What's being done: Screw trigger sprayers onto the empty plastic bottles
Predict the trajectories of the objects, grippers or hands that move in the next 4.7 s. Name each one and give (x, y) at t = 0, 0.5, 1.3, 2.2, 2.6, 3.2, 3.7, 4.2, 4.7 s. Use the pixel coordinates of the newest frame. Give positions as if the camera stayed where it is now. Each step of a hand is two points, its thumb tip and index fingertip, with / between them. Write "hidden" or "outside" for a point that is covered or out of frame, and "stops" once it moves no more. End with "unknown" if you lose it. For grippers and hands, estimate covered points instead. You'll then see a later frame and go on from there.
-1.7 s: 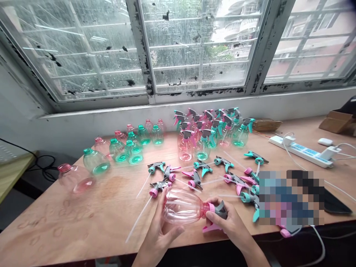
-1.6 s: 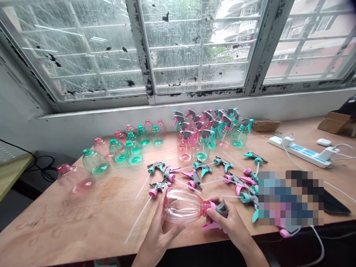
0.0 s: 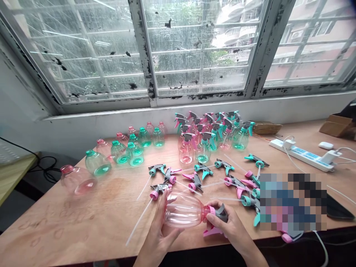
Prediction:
left hand: (180, 223)/(168, 191) (181, 226)/(167, 192) (181, 224)/(166, 191) (181, 228)/(166, 192) (180, 225)/(167, 193) (183, 229)/(165, 191) (184, 231)/(164, 190) (186, 232)/(165, 190) (183, 230)/(167, 192)

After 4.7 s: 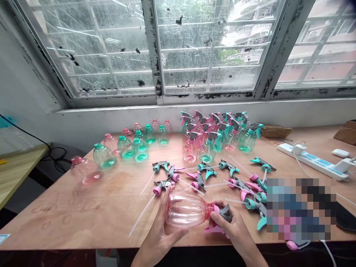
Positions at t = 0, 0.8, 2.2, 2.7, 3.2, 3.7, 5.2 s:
left hand: (184, 226)/(170, 188) (184, 234)/(168, 187) (185, 228)/(171, 188) (184, 228)/(168, 187) (185, 230)/(169, 188) (182, 223)/(168, 187) (182, 222)/(168, 187)

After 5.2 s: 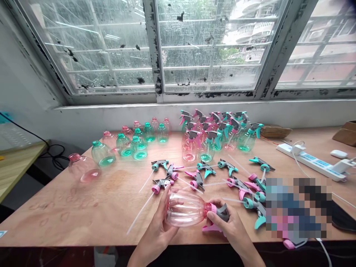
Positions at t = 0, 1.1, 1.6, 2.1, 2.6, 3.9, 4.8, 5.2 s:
left hand: (180, 221)/(167, 186) (183, 223)/(170, 186) (185, 226)/(166, 185) (184, 226)/(168, 185) (186, 227)/(167, 184) (182, 219)/(167, 185) (182, 219)/(166, 185) (178, 213)/(169, 185)

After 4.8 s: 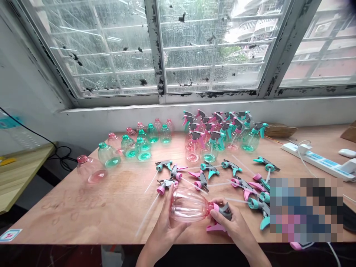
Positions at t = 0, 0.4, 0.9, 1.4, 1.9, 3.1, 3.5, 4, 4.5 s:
left hand: (188, 218)/(171, 185) (184, 213)/(174, 185) (191, 220)/(173, 185) (189, 220)/(173, 186) (190, 226)/(169, 185) (189, 220)/(171, 185) (188, 220)/(173, 187) (189, 216)/(175, 184) (182, 210)/(174, 186)

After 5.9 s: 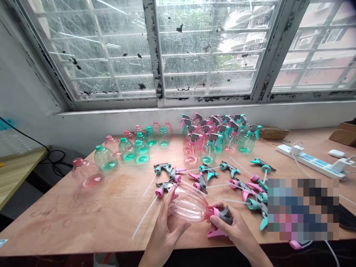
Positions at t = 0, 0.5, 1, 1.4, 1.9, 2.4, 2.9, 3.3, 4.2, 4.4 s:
left hand: (186, 219)/(174, 189) (184, 219)/(173, 189) (186, 220)/(174, 189) (188, 226)/(172, 190) (187, 220)/(174, 190) (189, 223)/(173, 189) (192, 228)/(167, 187) (188, 223)/(174, 190) stops
right hand: (210, 216)/(211, 213) (211, 211)/(211, 209) (213, 210)/(212, 207) (211, 211)/(211, 207) (215, 206)/(213, 206) (213, 210)/(212, 208) (212, 214)/(211, 210) stops

